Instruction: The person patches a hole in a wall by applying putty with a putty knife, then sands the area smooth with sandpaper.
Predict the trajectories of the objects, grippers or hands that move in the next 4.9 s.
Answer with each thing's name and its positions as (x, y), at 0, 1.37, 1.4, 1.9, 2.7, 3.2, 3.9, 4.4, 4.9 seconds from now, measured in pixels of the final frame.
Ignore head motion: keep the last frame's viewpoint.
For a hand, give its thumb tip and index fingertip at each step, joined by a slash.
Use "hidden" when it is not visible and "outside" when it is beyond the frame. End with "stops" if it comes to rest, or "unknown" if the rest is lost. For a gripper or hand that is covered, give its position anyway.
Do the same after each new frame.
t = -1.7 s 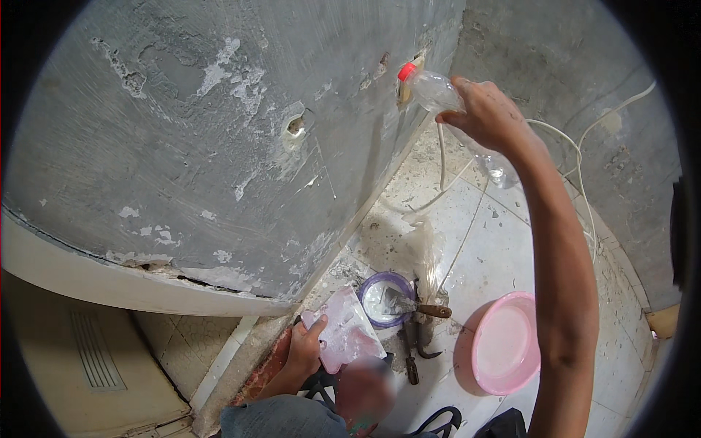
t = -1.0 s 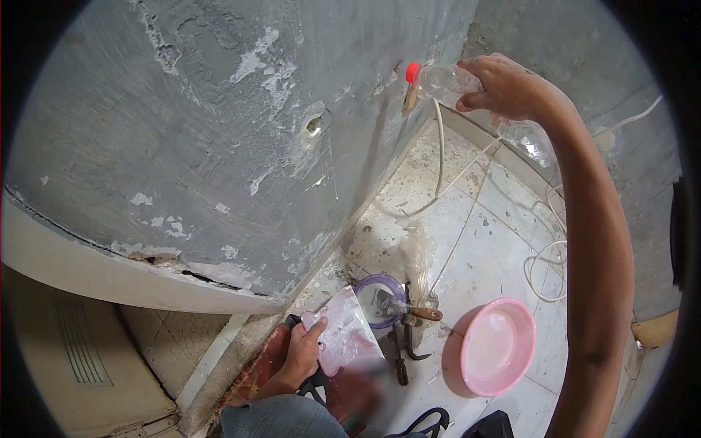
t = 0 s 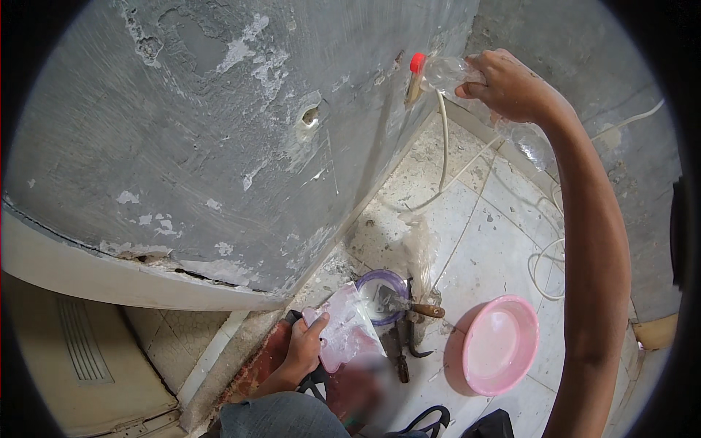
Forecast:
clear plastic bottle with red cap: (484, 101) (466, 172) (467, 183) (491, 245) (423, 200) (381, 200) stops
wide pink plastic scraper: (345, 326) (344, 332) (343, 331) (342, 331) (343, 333) (334, 331) (334, 330) (333, 320) (323, 312)
metal putty knife with wooden handle: (411, 306) (411, 306) (411, 306) (411, 306) (411, 306) (411, 306) (411, 306) (395, 302) (408, 305)
left hand: (325, 314)/(329, 312) (324, 320)/(330, 315) (324, 320)/(329, 314) (321, 318)/(324, 312) (322, 320)/(323, 318) (314, 319)/(317, 319) (313, 319)/(314, 319) (308, 309)/(312, 305) (301, 306)/(307, 295)
right hand: (461, 87)/(471, 68) (466, 156)/(476, 136) (469, 168)/(481, 148) (490, 239)/(506, 234) (421, 202)/(428, 174) (380, 202)/(387, 174) (385, 187)/(390, 169) (397, 304)/(398, 305) (423, 317)/(421, 305)

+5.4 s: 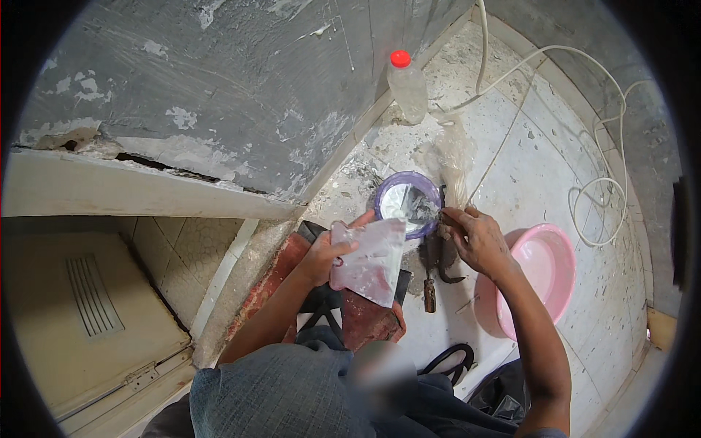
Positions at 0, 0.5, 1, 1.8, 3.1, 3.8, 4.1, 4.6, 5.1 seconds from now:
wide pink plastic scraper: (370, 257) (380, 264) (360, 241) (367, 221) (413, 77) outside outside hidden outside
metal putty knife with wooden handle: (440, 216) (426, 222) (449, 212) (431, 239) stops
left hand: (354, 241)/(365, 220) (367, 252)/(374, 225) (339, 229)/(345, 219) (347, 204)/(365, 198) (320, 117)/(363, 111) (322, 212)/(344, 210) (316, 211)/(336, 209) (299, 212)/(318, 208) (273, 219)/(292, 215)
right hand: (453, 230)/(447, 215) (440, 242)/(436, 221) (462, 232)/(459, 213) (456, 264)/(447, 245) (480, 118)/(438, 86) outside unknown

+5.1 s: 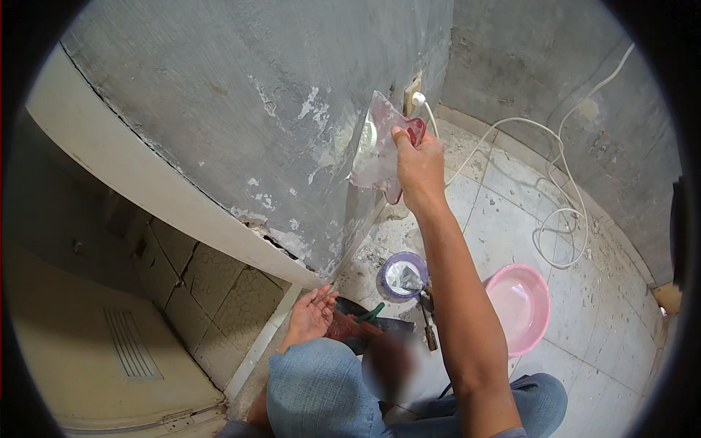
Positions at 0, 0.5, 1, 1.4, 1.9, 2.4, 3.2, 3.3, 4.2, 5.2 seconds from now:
wide pink plastic scraper: (382, 148) (358, 153) (392, 156) (371, 156) (366, 163) (368, 165) (364, 163) (358, 167) (363, 164) (417, 111)
left hand: (314, 290)/(326, 288) (324, 288)/(338, 286) (319, 292)/(332, 290) (322, 292)/(335, 291) (324, 292)/(336, 291) (324, 293)/(336, 293) (327, 294)/(339, 293) (330, 294)/(342, 293) (329, 294)/(341, 294) (321, 296)/(333, 296)
right hand: (399, 129)/(399, 148) (383, 128)/(383, 154) (417, 135)/(413, 135) (388, 135)/(387, 146) (392, 144)/(390, 153) (384, 143)/(382, 157) (381, 145)/(381, 160) (372, 150)/(372, 162) (379, 148)/(377, 169) (437, 99)/(432, 102)

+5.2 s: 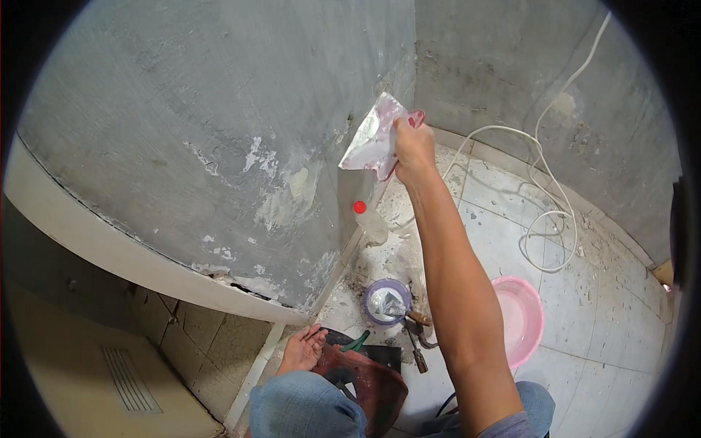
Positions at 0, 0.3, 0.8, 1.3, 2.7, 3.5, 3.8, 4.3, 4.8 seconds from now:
wide pink plastic scraper: (378, 138) (368, 129) (342, 120) (381, 129) (363, 112) (377, 134) (365, 135) (353, 168) (372, 139)
left hand: (305, 328)/(317, 327) (306, 328)/(318, 327) (309, 330)/(321, 329) (297, 316)/(312, 315) (378, 308)/(378, 292) (363, 320)/(374, 305) (368, 325)/(382, 310) (374, 328)/(393, 311) (364, 327)/(375, 312)
right hand: (397, 122)/(393, 127) (379, 104)/(376, 111) (344, 81)/(351, 89) (390, 112)/(393, 120) (363, 106)/(363, 116) (380, 127)/(382, 135) (369, 134)/(373, 143) (368, 159)/(369, 168) (378, 127)/(381, 133)

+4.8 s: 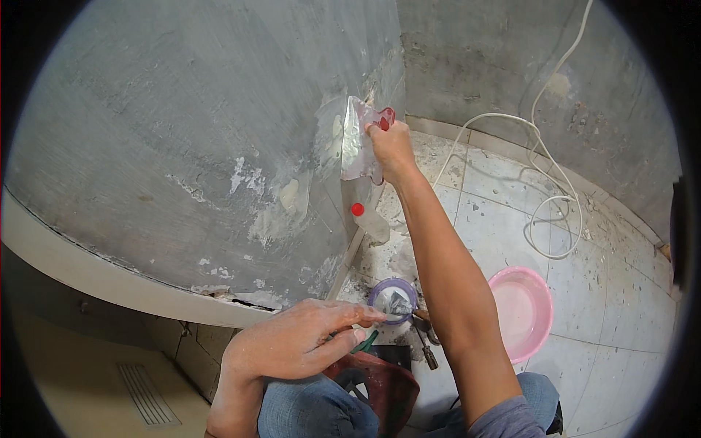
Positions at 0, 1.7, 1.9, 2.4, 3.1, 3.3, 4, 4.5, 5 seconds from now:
wide pink plastic scraper: (363, 140) (374, 129) (361, 127) (340, 174) (349, 121) (324, 138) (354, 139) (359, 163) (366, 143)
left hand: (360, 336)/(374, 320) (366, 337)/(391, 316) (364, 342)/(391, 320) (378, 351)/(404, 329) (361, 347)/(387, 326) (365, 353)/(391, 333) (370, 355)/(397, 332) (380, 348)/(405, 324) (364, 351)/(392, 326)
right hand: (368, 127)/(371, 133) (375, 136)/(373, 134) (369, 125)/(373, 128) (351, 176)/(350, 175) (345, 123)/(346, 119) (323, 152)/(325, 133) (362, 141)/(364, 135) (366, 162)/(364, 165) (376, 127)/(377, 136)

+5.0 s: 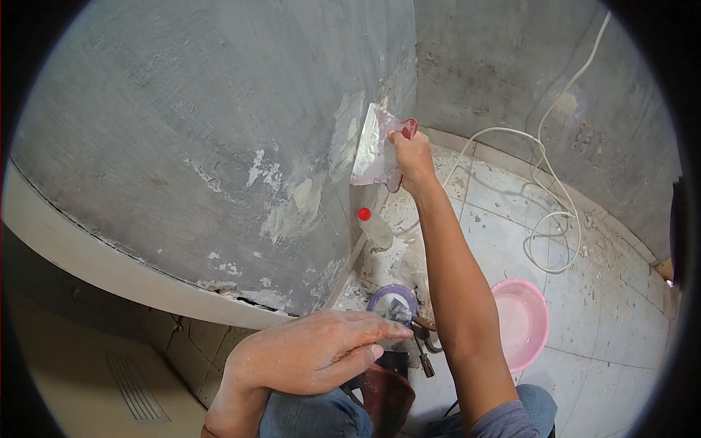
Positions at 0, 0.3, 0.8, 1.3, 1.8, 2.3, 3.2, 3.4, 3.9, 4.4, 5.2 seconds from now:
wide pink plastic scraper: (379, 148) (370, 154) (383, 165) (369, 174) (366, 179) (379, 166) (338, 178) (352, 190) (313, 157) (372, 154) (283, 251)
left hand: (378, 354)/(404, 330) (374, 361)/(399, 340) (381, 355)/(406, 335) (391, 354)/(415, 331) (384, 357)/(408, 337) (410, 347)/(430, 327) (405, 369)/(422, 350) (406, 365)/(421, 344) (388, 394)/(423, 370) (383, 411)/(424, 388) (393, 418)/(436, 394)
right hand: (390, 133)/(390, 142) (379, 140)/(381, 152) (395, 150)/(394, 160) (385, 164)/(383, 176) (376, 169)/(379, 183) (391, 156)/(390, 166) (352, 176)/(358, 192) (366, 177)/(368, 194) (303, 171)/(314, 153) (370, 161)/(368, 161) (307, 267)/(299, 244)

